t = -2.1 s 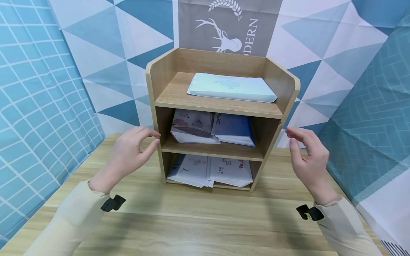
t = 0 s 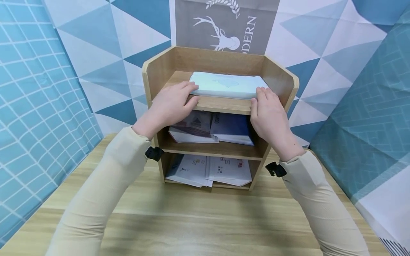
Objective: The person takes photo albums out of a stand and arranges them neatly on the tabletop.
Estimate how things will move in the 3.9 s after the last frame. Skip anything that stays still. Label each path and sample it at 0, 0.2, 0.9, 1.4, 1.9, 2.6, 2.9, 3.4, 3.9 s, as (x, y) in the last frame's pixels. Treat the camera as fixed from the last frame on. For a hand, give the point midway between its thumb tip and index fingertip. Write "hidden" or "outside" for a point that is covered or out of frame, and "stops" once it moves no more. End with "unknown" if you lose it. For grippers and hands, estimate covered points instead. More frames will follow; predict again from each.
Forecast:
light blue whale photo album stack: (228, 85) (228, 85) (227, 89) (227, 93) (226, 98) stops
left hand: (195, 90) (192, 92) (191, 96) (186, 100) (185, 101) (183, 99) (183, 102) (178, 104) (177, 107)
right hand: (253, 92) (251, 94) (256, 101) (261, 102) (265, 98) (270, 103) (274, 107) (274, 111) (272, 117)

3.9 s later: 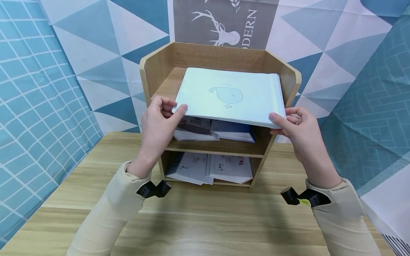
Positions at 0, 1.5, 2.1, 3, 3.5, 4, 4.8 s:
light blue whale photo album stack: (229, 96) (231, 102) (233, 105) (241, 117) (249, 121) (257, 126) (271, 133)
left hand: (176, 105) (182, 121) (183, 125) (191, 137) (196, 142) (204, 146) (214, 150)
right hand: (273, 113) (266, 124) (265, 127) (271, 136) (277, 139) (282, 144) (290, 148)

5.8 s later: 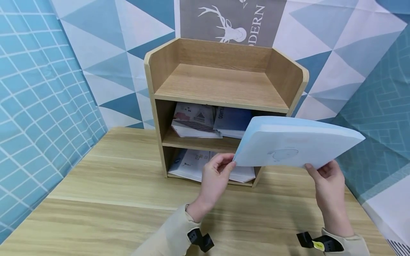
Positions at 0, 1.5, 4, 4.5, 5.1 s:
light blue whale photo album stack: (295, 143) (319, 155) (311, 158) (309, 162) (306, 166)
left hand: (234, 161) (258, 174) (272, 169) (271, 171) (270, 177)
right hand: (310, 161) (334, 171) unknown

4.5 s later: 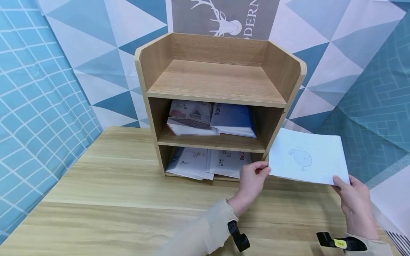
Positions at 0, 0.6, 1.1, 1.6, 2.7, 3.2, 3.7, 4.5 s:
light blue whale photo album stack: (307, 157) (304, 161) (302, 164) (298, 168) (292, 172) (292, 172) (290, 169) (289, 162)
left hand: (269, 168) (268, 173) (266, 177) (264, 179) (263, 185) (264, 189) (263, 189) (269, 183)

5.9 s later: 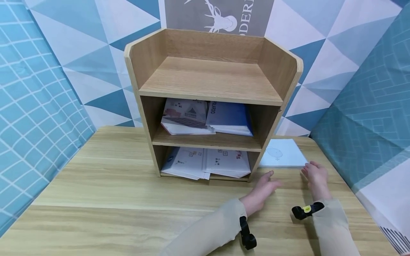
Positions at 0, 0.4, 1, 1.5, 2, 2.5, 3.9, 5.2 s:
left hand: (277, 178) (279, 182) (281, 189) (279, 192) (274, 194) (265, 190) (239, 170) (221, 136)
right hand: (309, 165) (307, 161) (298, 156) (293, 156) (285, 155) (280, 153) (262, 149) (242, 134)

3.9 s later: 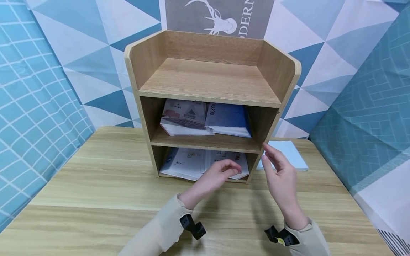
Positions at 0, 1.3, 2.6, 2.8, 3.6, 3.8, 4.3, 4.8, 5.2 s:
blue Polaroid photo album stack: (227, 119) (227, 119) (227, 122) (227, 124) (229, 130) (229, 133) (228, 136) stops
left hand: (237, 171) (220, 137) (211, 132) (210, 134) (212, 143) (212, 145) (213, 148) (205, 147) (206, 153)
right hand: (261, 150) (241, 135) (239, 136) (238, 139) (244, 145) (245, 145) (247, 147) (248, 150) (250, 154)

